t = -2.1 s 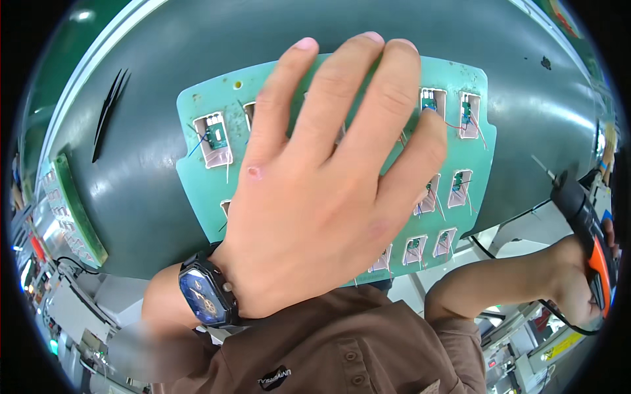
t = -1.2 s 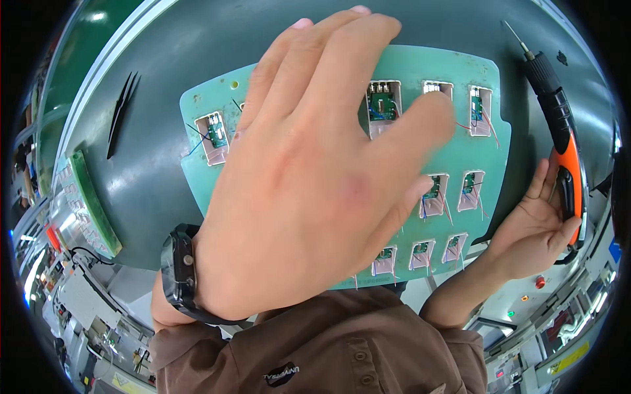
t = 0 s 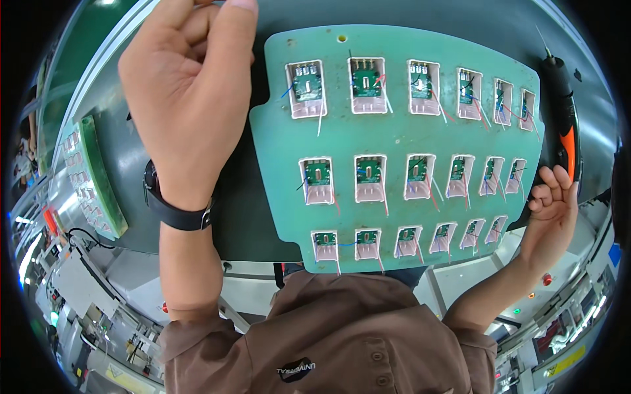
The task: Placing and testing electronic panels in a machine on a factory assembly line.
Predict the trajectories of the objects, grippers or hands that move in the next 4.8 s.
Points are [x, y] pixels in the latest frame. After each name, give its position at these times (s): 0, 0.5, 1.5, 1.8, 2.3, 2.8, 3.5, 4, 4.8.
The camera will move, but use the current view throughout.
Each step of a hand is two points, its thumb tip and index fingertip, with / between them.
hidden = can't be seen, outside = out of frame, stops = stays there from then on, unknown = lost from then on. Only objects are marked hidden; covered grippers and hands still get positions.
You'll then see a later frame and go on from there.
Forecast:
left hand: [250, 5]/outside [264, 1]/[275, 2] outside/[319, 1] outside outside outside outside outside outside
right hand: [574, 189]/[556, 164] [560, 188]/[554, 172] [561, 177]/[558, 166] [560, 176]/[558, 166] [563, 171]/[560, 161] [563, 170]/[560, 159] [563, 169]/[560, 161] [561, 167]/[561, 159] [564, 163]/[563, 151]

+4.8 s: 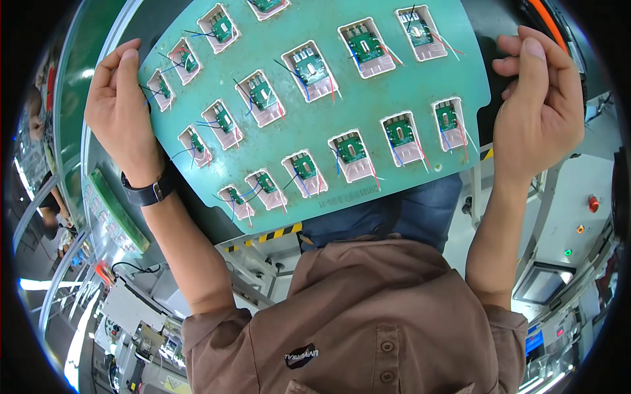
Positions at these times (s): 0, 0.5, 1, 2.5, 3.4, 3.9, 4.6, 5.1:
green tray of circuit modules: [291, 87] [291, 87] [291, 87] [164, 5] outside [44, 200] stops
green tray of circuit modules: [114, 215] [114, 215] [114, 215] [114, 215] [114, 215] [114, 215] [114, 234] [137, 239]
left hand: [130, 48]/[133, 40] [126, 52]/[133, 42] [133, 42]/[147, 41] [107, 79]/[122, 45] [90, 30]/[96, 31] [144, 258]/[132, 268] [138, 258]/[128, 246] [115, 235]/[106, 205]

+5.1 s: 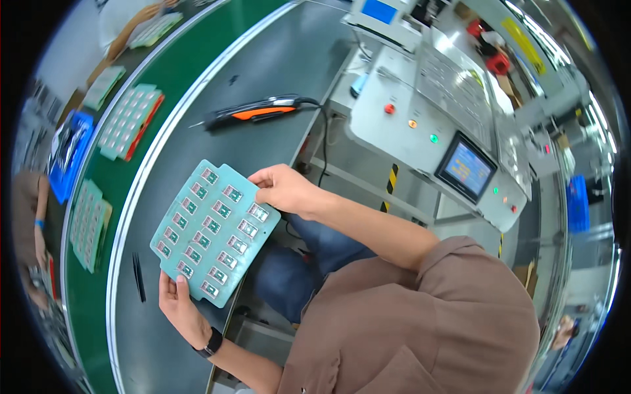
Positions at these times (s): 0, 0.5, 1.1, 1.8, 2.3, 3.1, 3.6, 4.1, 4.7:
green tray of circuit modules: [212, 230] [217, 206] [209, 215] [217, 236] [225, 228] [345, 124] [441, 82] stops
left hand: [178, 276]/[168, 262] [173, 193]/[173, 175] [257, 277]/[265, 265] [196, 282]/[197, 278] [196, 282]/[192, 270] [277, 132]/[278, 126] [408, 55]/[400, 60] [413, 57]/[408, 62] [416, 56]/[410, 64]
right hand: [255, 200]/[242, 191] [276, 244]/[262, 225] [201, 132]/[193, 132] [251, 186]/[245, 185] [287, 171]/[274, 156] [411, 125]/[400, 114] [476, 102]/[470, 103] stops

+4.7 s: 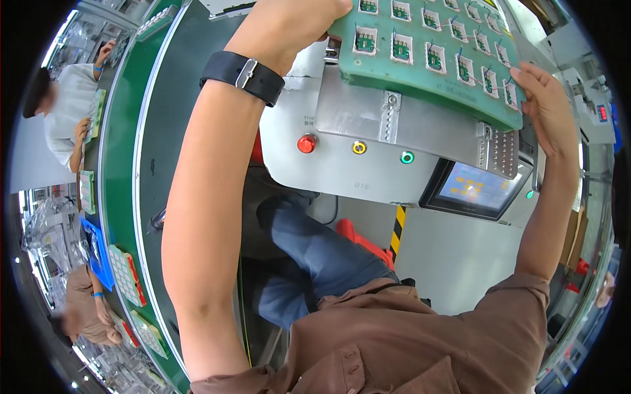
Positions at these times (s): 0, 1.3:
left hand: [349, 7]/[347, 25] [184, 241]/[183, 229]
right hand: [514, 66]/[504, 65] [377, 205]/[388, 170]

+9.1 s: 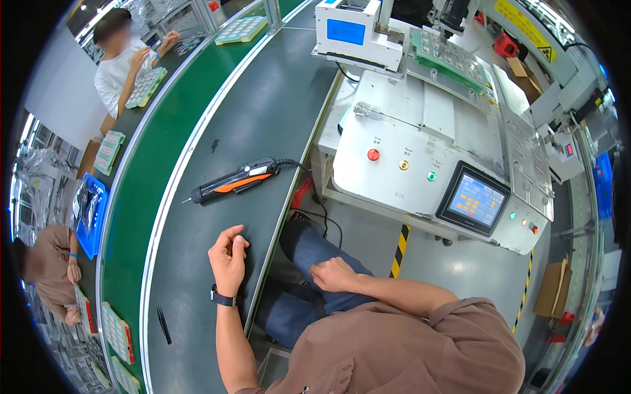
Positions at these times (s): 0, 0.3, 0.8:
left hand: [238, 236]/[242, 229] [240, 235]/[243, 226] [249, 211]/[253, 203]
right hand: [316, 275]/[316, 273] [317, 273]/[316, 271] [299, 234]/[292, 232]

